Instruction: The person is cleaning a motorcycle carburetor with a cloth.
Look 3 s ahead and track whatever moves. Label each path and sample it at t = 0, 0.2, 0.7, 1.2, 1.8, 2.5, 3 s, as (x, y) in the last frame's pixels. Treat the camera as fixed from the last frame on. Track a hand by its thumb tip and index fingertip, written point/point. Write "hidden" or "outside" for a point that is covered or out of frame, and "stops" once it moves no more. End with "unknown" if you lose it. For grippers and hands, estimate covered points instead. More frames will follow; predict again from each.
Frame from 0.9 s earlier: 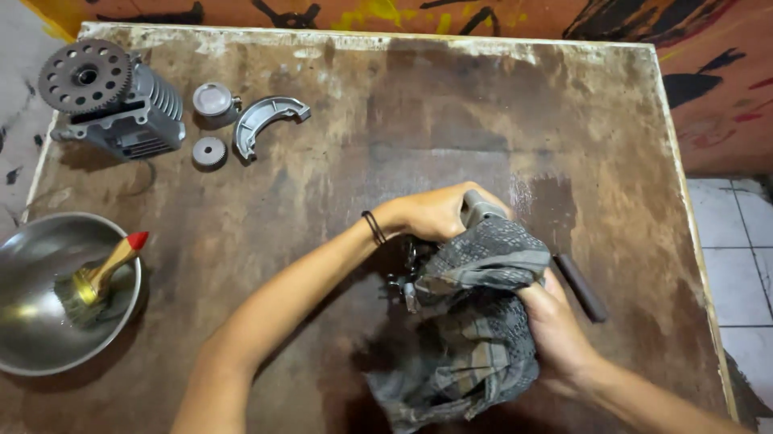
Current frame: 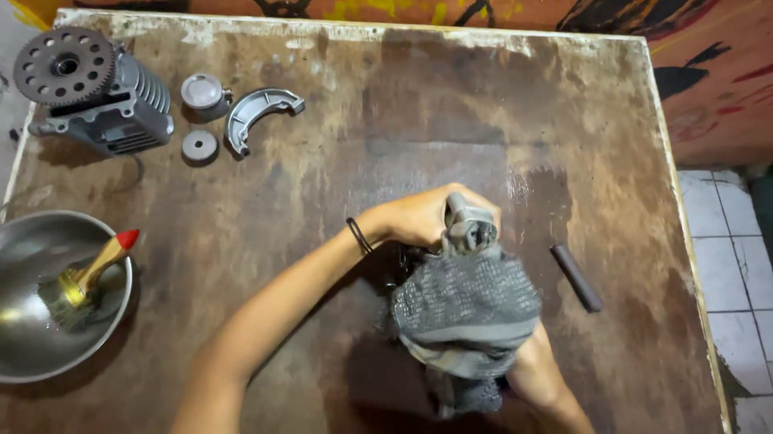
silver metal carburetor with intake pipe: (457, 235) (450, 236) (450, 221) (441, 227) (431, 196) (437, 187) (441, 187)
gray patterned cloth: (466, 316) (460, 326) (430, 285) (414, 308) (414, 290) (439, 283) (421, 278)
left hand: (459, 252)/(485, 242) (454, 248)/(479, 238) (465, 241)/(475, 222) (473, 230)/(472, 215) (453, 176)/(453, 169) (454, 158)/(461, 155) (460, 157)/(475, 150)
right hand: (498, 313)/(481, 287) (522, 304)/(501, 287) (468, 282)/(478, 252) (438, 309)/(449, 292) (432, 308)/(444, 282) (498, 268)/(505, 252) (441, 283)/(448, 248)

